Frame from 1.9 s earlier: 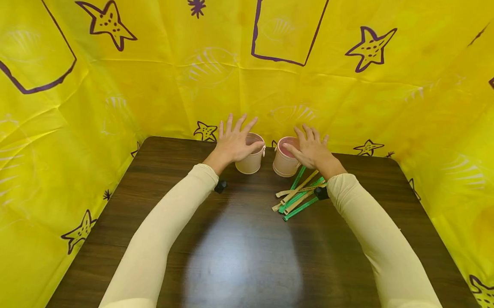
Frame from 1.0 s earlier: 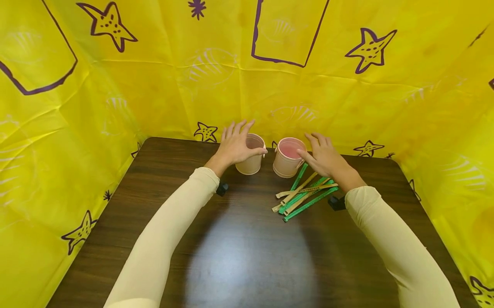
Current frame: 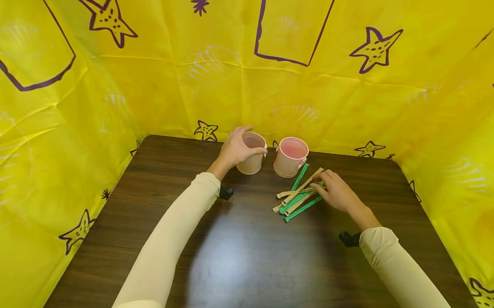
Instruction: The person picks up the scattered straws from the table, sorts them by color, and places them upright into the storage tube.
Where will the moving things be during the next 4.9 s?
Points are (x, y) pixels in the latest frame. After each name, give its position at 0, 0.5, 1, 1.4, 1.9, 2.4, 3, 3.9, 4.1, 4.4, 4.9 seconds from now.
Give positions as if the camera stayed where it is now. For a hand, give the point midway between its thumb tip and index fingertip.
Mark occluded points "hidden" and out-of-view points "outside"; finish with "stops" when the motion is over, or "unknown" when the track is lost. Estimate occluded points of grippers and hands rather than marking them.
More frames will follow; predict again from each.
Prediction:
tan paper-wrapped straw: (307, 197) (310, 198) (309, 199) (309, 198) (307, 192) (310, 166) (318, 128) (272, 130) (269, 136) (270, 140) (270, 140)
right hand: (312, 184) (305, 204) (304, 205) (303, 205) (304, 194) (306, 167) (315, 123) (268, 129) (268, 129) (279, 127) (302, 168)

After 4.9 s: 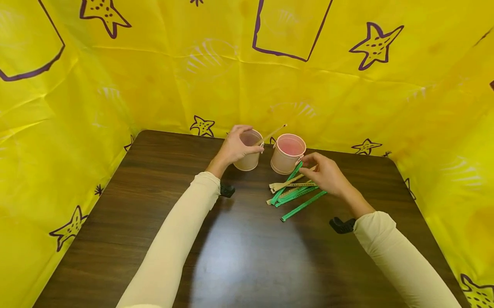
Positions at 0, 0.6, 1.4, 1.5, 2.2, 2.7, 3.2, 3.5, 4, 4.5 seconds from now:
tan paper-wrapped straw: (303, 185) (302, 185) (300, 186) (299, 184) (313, 135) (292, 123) (270, 128) (268, 137) stops
right hand: (299, 165) (297, 185) (293, 187) (293, 185) (312, 132) (293, 120) (268, 126) (268, 128) (289, 133) (296, 174)

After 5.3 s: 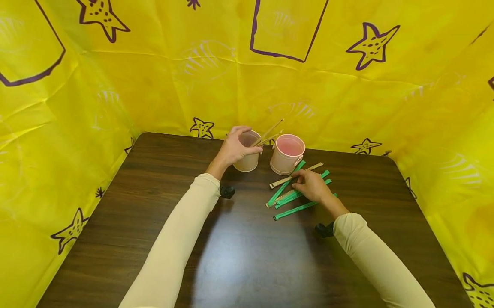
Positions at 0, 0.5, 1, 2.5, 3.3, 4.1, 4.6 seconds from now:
tan paper-wrapped straw: (296, 175) (296, 182) (294, 182) (281, 124) (267, 140) stops
right hand: (291, 181) (290, 186) (288, 184) (281, 120) (281, 124) (288, 189) (283, 199)

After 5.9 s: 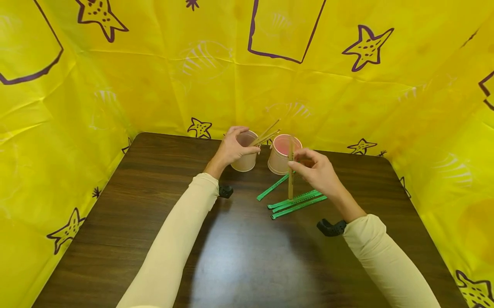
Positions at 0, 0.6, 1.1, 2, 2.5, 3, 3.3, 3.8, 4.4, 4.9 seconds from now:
tan paper-wrapped straw: (291, 168) (296, 123) (271, 134) (267, 143) stops
left hand: (251, 139) (251, 139) (250, 138) (252, 140) (254, 141) (296, 170) (309, 162) (304, 143) (296, 141) (295, 141)
right hand: (288, 162) (294, 120) (269, 130) (293, 141) (301, 184) (292, 202) (291, 205) (291, 205) (292, 207) (298, 202)

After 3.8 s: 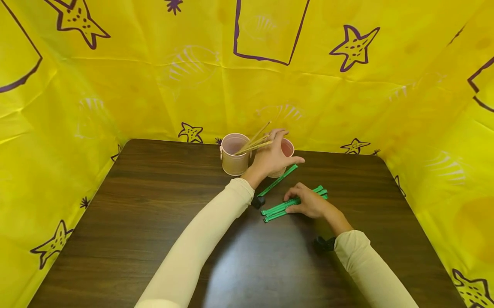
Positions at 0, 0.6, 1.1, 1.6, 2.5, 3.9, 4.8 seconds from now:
green paper-wrapped straw: (293, 201) (295, 203) (297, 202) (319, 187) (342, 129) (299, 149) (299, 149)
right hand: (284, 208) (285, 210) (291, 205) (314, 190) (343, 124) (313, 140) (285, 208)

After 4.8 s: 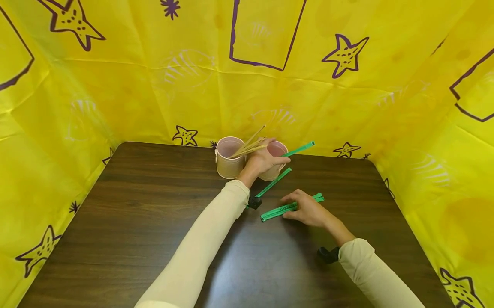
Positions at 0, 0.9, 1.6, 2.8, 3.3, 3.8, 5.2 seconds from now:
green paper-wrapped straw: (292, 206) (291, 206) (312, 184) (300, 143) (294, 148) (290, 153) (290, 153)
right hand: (280, 211) (279, 212) (307, 186) (304, 139) (293, 146) (305, 147) (279, 210)

